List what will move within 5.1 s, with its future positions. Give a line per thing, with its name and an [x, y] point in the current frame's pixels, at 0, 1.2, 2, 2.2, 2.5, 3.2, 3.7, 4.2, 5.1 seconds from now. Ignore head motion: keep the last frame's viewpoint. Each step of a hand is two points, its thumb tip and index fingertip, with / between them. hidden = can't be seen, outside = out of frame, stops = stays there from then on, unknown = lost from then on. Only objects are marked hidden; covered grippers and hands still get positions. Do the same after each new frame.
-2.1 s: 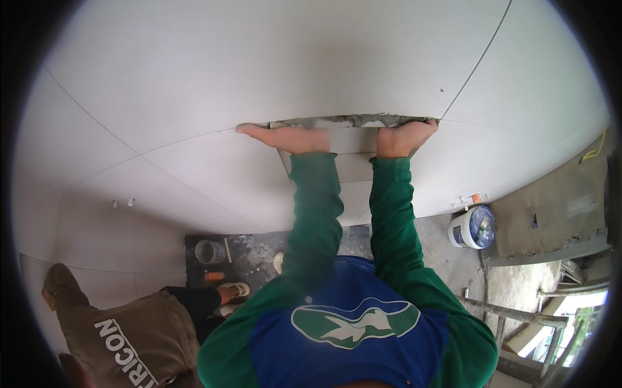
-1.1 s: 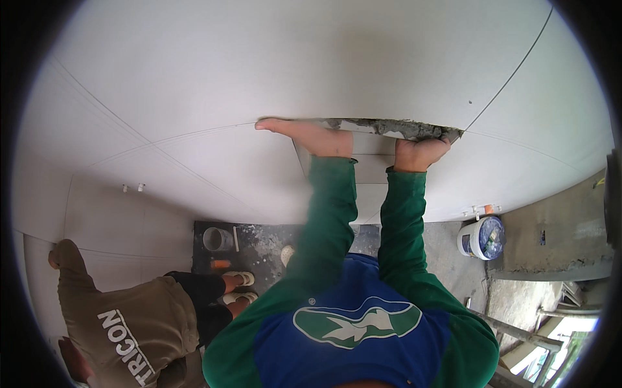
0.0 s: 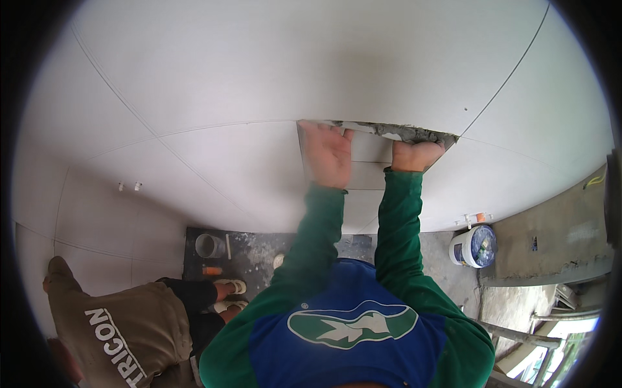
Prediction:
mortar-coated rectangular tile: [381, 131] [400, 131] [404, 108] [417, 110] [411, 110] [410, 114] [413, 119] [405, 116] [390, 110]
left hand: [302, 122]/[318, 104] [308, 106]/[326, 86] [366, 112]/[351, 87] [375, 123]/[357, 91] [369, 114]/[354, 87] [343, 120]/[353, 92] [322, 129]/[324, 108] [339, 142]/[339, 124] [362, 138]/[357, 114]
right hand: [442, 134]/[434, 112] [456, 139]/[433, 112] [410, 142]/[431, 122] [417, 143]/[437, 126] [421, 138]/[437, 127] [434, 145]/[438, 130] [427, 133]/[423, 118] [424, 133]/[417, 117] [438, 129]/[427, 109]

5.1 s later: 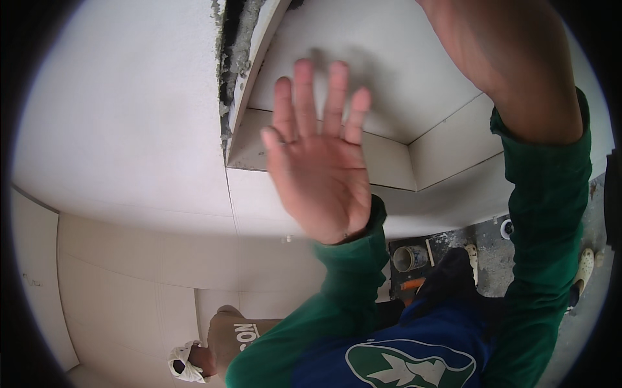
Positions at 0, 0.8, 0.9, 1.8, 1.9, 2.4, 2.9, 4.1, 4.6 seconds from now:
mortar-coated rectangular tile: [264, 34] outside outside [261, 26] [260, 25] [265, 30] [252, 31] [322, 4] [325, 35]
left hand: [262, 137]/[289, 80] [520, 271]/[526, 258] [516, 268]/[523, 254] [468, 213]/[475, 173] [462, 210]/[469, 168] [336, 216]/[333, 157] [237, 172]/[246, 121] [214, 164]/[237, 97] [217, 174]/[234, 115]

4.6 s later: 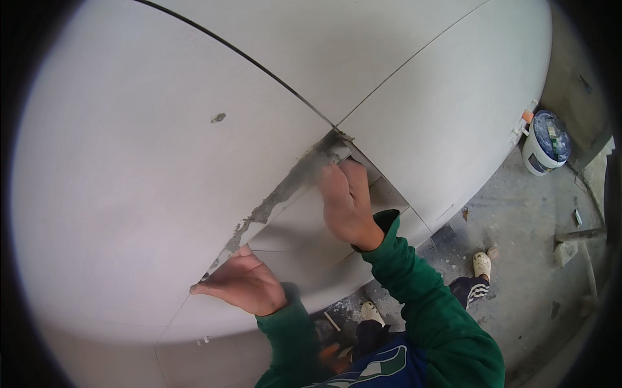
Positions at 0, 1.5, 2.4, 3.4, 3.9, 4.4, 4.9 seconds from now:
mortar-coated rectangular tile: [277, 202] [265, 219] [252, 228] [258, 231] [255, 231] [260, 220] [265, 211]
left hand: [190, 287]/[197, 241] [198, 282]/[216, 231] [187, 288]/[216, 256] [192, 287]/[215, 250] [189, 286]/[204, 252] [183, 286]/[193, 238] [181, 288]/[194, 237]
right hand: [319, 173]/[318, 182] [336, 123]/[325, 111] [328, 135]/[315, 135] [334, 133]/[321, 129] [323, 128]/[318, 111] [340, 132]/[329, 153] [331, 133]/[326, 162]

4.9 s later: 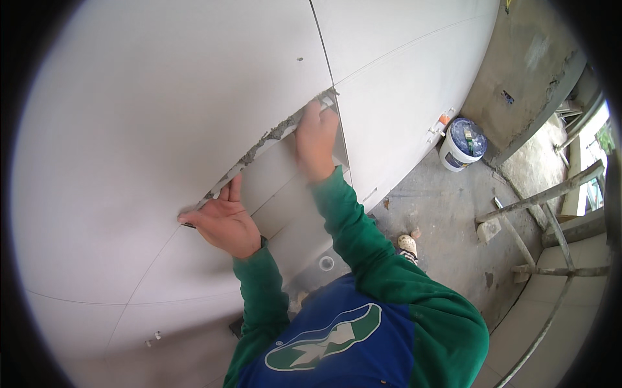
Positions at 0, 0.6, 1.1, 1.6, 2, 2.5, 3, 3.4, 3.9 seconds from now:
mortar-coated rectangular tile: [264, 145] [261, 154] [265, 176] [301, 214] [357, 227] [435, 250] [434, 254] [411, 261] [388, 236]
left hand: [178, 215]/[188, 173] [185, 218]/[196, 183] [207, 245]/[210, 211] [227, 287]/[240, 251] [259, 253]/[272, 226] [386, 133]/[346, 98] [345, 165]/[338, 151] [337, 284]/[333, 264] [331, 299]/[325, 283]
right hand: [311, 101]/[303, 121] [317, 101]/[309, 119] [337, 125]/[329, 132] [371, 175]/[366, 181] [418, 204]/[412, 198] [487, 253]/[496, 249] [479, 257]/[489, 251] [460, 243]/[460, 238] [433, 222]/[428, 213]

